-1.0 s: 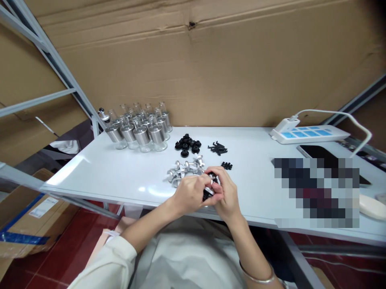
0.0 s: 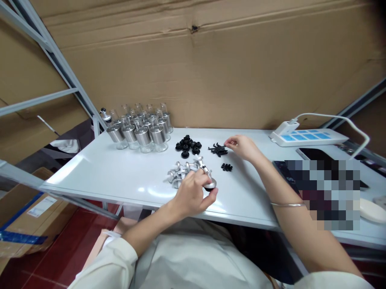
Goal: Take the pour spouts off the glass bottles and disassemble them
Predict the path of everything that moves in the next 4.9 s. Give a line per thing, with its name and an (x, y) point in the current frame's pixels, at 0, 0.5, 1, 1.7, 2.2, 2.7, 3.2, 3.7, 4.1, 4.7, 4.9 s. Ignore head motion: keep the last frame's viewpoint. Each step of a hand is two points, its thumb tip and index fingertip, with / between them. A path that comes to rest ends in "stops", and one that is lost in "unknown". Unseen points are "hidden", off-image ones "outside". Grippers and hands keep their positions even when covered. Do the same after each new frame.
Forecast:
black round stopper: (209, 188) (206, 180) (206, 179) hidden hidden hidden (203, 178) hidden hidden hidden hidden
small black spout plug: hidden hidden hidden (211, 163) (212, 164) (210, 162) (209, 164) (222, 150) (228, 155) (225, 163) (224, 164)
left hand: (214, 188)/(212, 185) (213, 184)/(207, 175) (209, 179)/(211, 173) (212, 180)/(213, 177) (212, 181)/(214, 176) (214, 184)/(218, 179) (206, 181)/(214, 182) (213, 184)/(213, 183) stops
right hand: (227, 143)/(224, 145) (221, 144)/(217, 146) (213, 161)/(208, 163) (211, 161)/(216, 166) (211, 163)/(213, 167) (206, 161)/(219, 168) (206, 165)/(221, 172) (223, 150)/(221, 150) (230, 154)/(226, 155) (236, 162)/(224, 164) (236, 162)/(223, 164)

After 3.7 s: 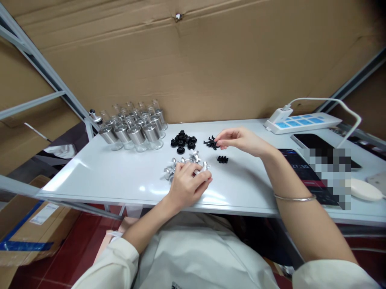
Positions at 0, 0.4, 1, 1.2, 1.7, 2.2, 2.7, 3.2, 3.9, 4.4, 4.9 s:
silver pour spout: (204, 167) (204, 167) (204, 167) (204, 167) (204, 167) (205, 167) (205, 166) (210, 166) (209, 158) (208, 166) (204, 155)
black round stopper: hidden hidden hidden hidden hidden hidden hidden (204, 169) (203, 158) (202, 166) (199, 155)
small black spout plug: (216, 143) (224, 148) (222, 156) (221, 156) (220, 158) (221, 158) hidden hidden hidden hidden hidden
left hand: (209, 177)/(209, 177) (209, 177)/(209, 177) (209, 177)/(209, 176) (209, 177)/(209, 176) (209, 177)/(209, 177) (208, 177)/(209, 177) (208, 177)/(209, 175) (208, 176)/(202, 163) (202, 162)/(200, 156) (205, 171)/(196, 167) (199, 152)/(191, 159)
right hand: (216, 143)/(216, 143) (226, 146)/(222, 148) (232, 154)/(220, 157) (232, 154)/(219, 157) (230, 154)/(219, 157) (234, 155)/(224, 159) (212, 153)/(209, 157) (214, 164)/(210, 163) (209, 158)/(217, 165) (208, 167)/(212, 176) (202, 159)/(210, 167)

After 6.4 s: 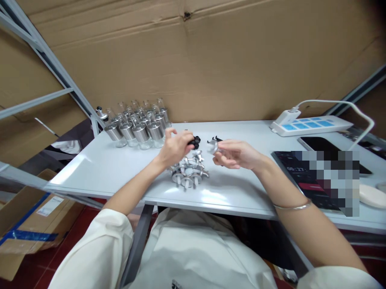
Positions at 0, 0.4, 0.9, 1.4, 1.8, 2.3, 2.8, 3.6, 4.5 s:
silver pour spout: (216, 147) (217, 129) (212, 134) (188, 151) (188, 161) hidden hidden hidden hidden
black round stopper: (194, 142) (184, 131) (185, 135) hidden hidden hidden hidden hidden hidden
glass bottle with steel sleeve: (105, 121) (105, 121) (105, 121) (105, 121) (105, 121) (105, 121) (105, 121) (109, 130) (185, 197)
silver pour spout: (100, 112) (100, 112) (100, 112) (100, 112) (100, 112) (100, 112) (100, 112) (102, 115) (182, 173)
black spout lever: (99, 108) (99, 108) (99, 108) (99, 108) (99, 108) (99, 108) (99, 108) (100, 109) (184, 161)
pile of silver pour spouts: (188, 171) (188, 171) (188, 171) (188, 171) (188, 171) (193, 169) (188, 171) (180, 170) (180, 170)
left hand: (191, 144)/(192, 138) (182, 130)/(187, 128) (182, 138)/(187, 137) (182, 140)/(188, 138) (192, 142)/(195, 143) (181, 192)/(200, 147) (182, 188)/(193, 146) (106, 111)/(106, 116) (188, 178)/(197, 163)
right hand: (215, 144)/(220, 155) (218, 132)/(214, 135) (211, 140)/(212, 141) (193, 153)/(191, 154) (194, 159)/(193, 160) (207, 180)/(194, 155) (202, 183)/(188, 158) (200, 160)/(195, 142) (231, 165)/(217, 148)

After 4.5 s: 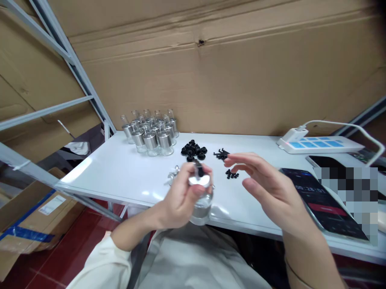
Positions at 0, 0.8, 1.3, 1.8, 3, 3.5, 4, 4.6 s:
glass bottle with steel sleeve: (201, 202) (231, 194) (230, 193) (231, 188) (149, 155) (122, 139) (124, 138) (126, 140)
silver pour spout: (199, 180) (243, 170) (242, 167) (246, 160) (198, 200) (195, 199) stops
black spout lever: (200, 169) (251, 164) (254, 159) (252, 149) hidden (207, 205) stops
left hand: (201, 185)/(208, 173) (246, 174)/(243, 167) (249, 171)/(246, 159) (262, 176)/(237, 153) (139, 124)/(138, 129) (116, 121)/(115, 122) (101, 120)/(116, 123) (110, 129)/(126, 133)
right hand: (240, 177)/(227, 160) (244, 170)/(233, 156) (246, 161)/(238, 154) (264, 146)/(241, 141) (207, 202)/(198, 197) (204, 201)/(198, 196) stops

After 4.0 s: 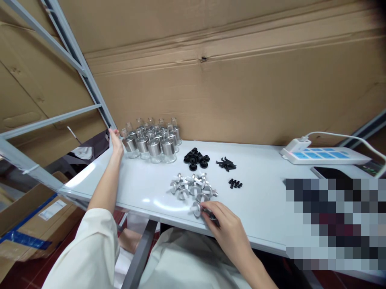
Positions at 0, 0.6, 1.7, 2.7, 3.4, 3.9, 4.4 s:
silver pour spout: (198, 209) (197, 208) (206, 170) (205, 177) (209, 187) (204, 180) (203, 179)
black round stopper: hidden hidden hidden (200, 179) (202, 189) (197, 182) (197, 181)
black spout lever: (212, 216) (210, 216) (215, 164) (213, 175) (226, 187) (236, 158) (226, 161)
small black spout plug: hidden hidden hidden hidden (221, 183) (214, 173) (213, 173)
left hand: (109, 127)/(122, 129) (116, 136)/(131, 140) (217, 182)/(217, 164) (210, 182)/(203, 179) (215, 190)/(209, 186) (209, 182)/(205, 178) (208, 181)/(202, 178)
right hand: (207, 211)/(200, 207) (207, 213)/(200, 205) (210, 169)/(216, 160) (209, 176)/(206, 179) (231, 174)/(228, 187) (241, 159)/(236, 159) (228, 160)/(225, 160)

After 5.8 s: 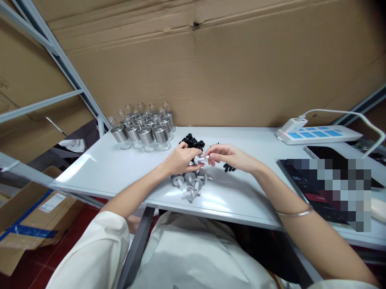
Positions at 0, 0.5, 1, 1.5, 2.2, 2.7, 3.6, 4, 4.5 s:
small black spout plug: (208, 157) (210, 156) (211, 156) (220, 150) (224, 164) (223, 165) (224, 167) hidden hidden
right hand: (209, 156)/(205, 159) (207, 151)/(216, 164) (206, 151)/(218, 163) (220, 151)/(224, 148) (227, 167)/(222, 166) (225, 168)/(220, 168) (223, 160)/(228, 165) (220, 163)/(223, 167) (217, 162)/(221, 164)

